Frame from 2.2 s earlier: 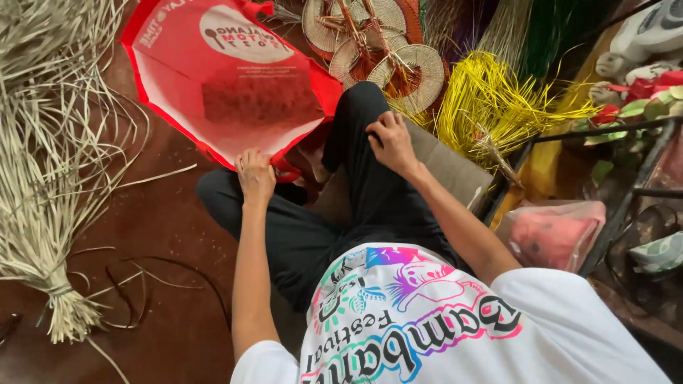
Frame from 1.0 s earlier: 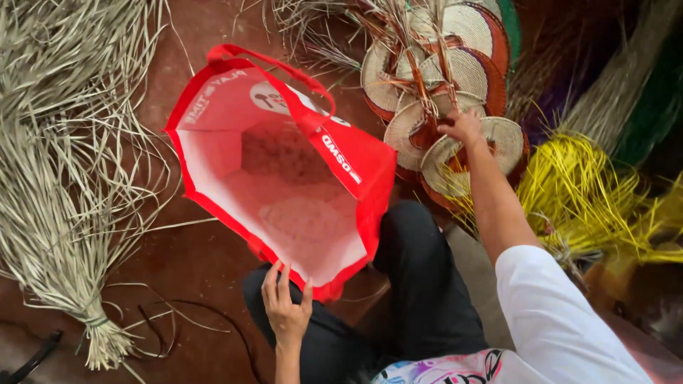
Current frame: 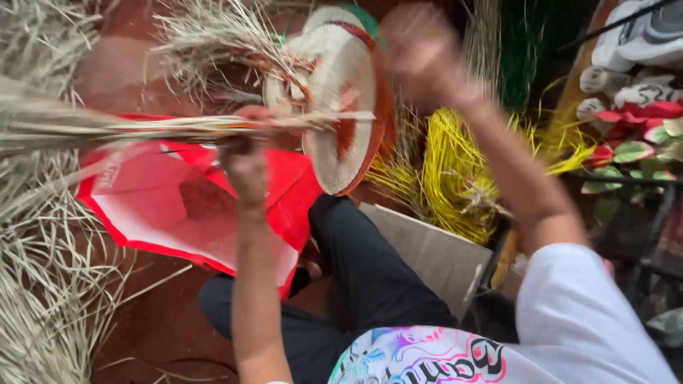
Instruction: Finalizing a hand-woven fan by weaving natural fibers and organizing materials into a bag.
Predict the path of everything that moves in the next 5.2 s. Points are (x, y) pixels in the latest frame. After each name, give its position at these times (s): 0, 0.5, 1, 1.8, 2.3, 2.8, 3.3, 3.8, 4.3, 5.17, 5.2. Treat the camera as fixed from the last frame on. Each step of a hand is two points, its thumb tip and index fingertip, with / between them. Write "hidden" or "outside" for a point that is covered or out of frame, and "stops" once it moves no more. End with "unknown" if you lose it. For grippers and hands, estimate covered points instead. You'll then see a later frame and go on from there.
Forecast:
cream and orange woven fan: (344, 115) (286, 192) (242, 316) outside outside outside outside outside outside outside outside
bundle of excess fiber ends: (107, 130) (66, 315) outside outside outside outside outside outside outside outside outside
left hand: (262, 120)/(264, 117) (99, 292)/(108, 276) outside outside outside outside outside outside outside outside outside

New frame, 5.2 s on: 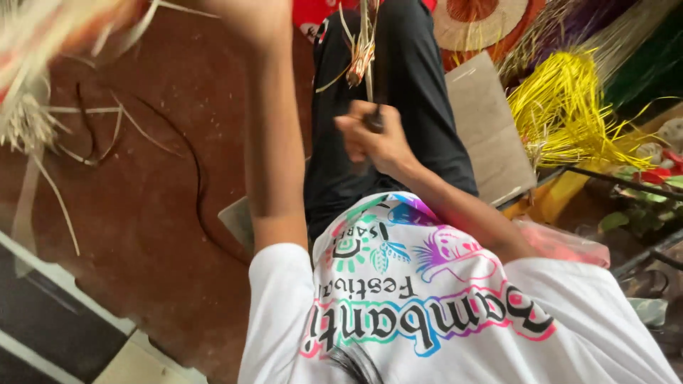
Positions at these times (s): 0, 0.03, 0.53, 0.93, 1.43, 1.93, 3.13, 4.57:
cream and orange woven fan: (366, 37) (366, 37) (384, 34) (440, 22) (599, 183) (522, 178) (525, 160) (460, 166)
dark-handled knife: (377, 101) (389, 98) (516, 99) (489, 132) (482, 132) stops
bundle of excess fiber ends: (53, 32) (27, 40) hidden hidden hidden hidden hidden hidden
left hand: (187, 8)/outside (208, 1)/outside (353, 68)/(349, 27) (406, 47)/(399, 16) (535, 57)/outside (449, 55)/(452, 37) (476, 79)/(472, 18) (447, 58)/(454, 32)
right hand: (336, 120)/(362, 132) (349, 116)/(375, 129) (500, 82)/(509, 98) (480, 152)/(493, 146) (545, 103)/(550, 100) (471, 107)/(504, 65) (489, 83)/(485, 78) (540, 81)/(536, 91)

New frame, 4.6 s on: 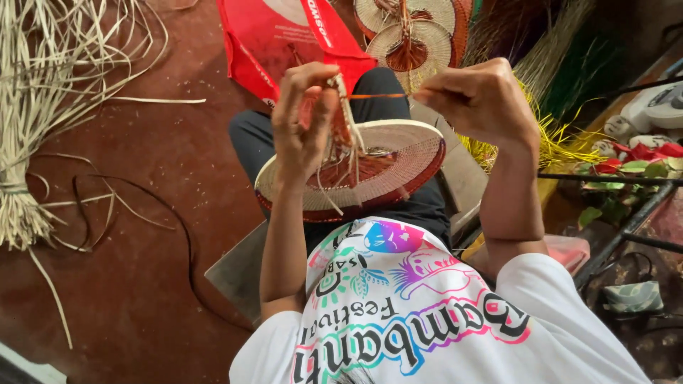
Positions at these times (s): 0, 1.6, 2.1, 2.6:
cream and orange woven fan: (350, 169) (317, 83) (328, 69) (343, 59)
left hand: (334, 95)/(335, 76) (276, 82)/(244, 76) (295, 68)/(268, 58) (298, 41)/(270, 32)

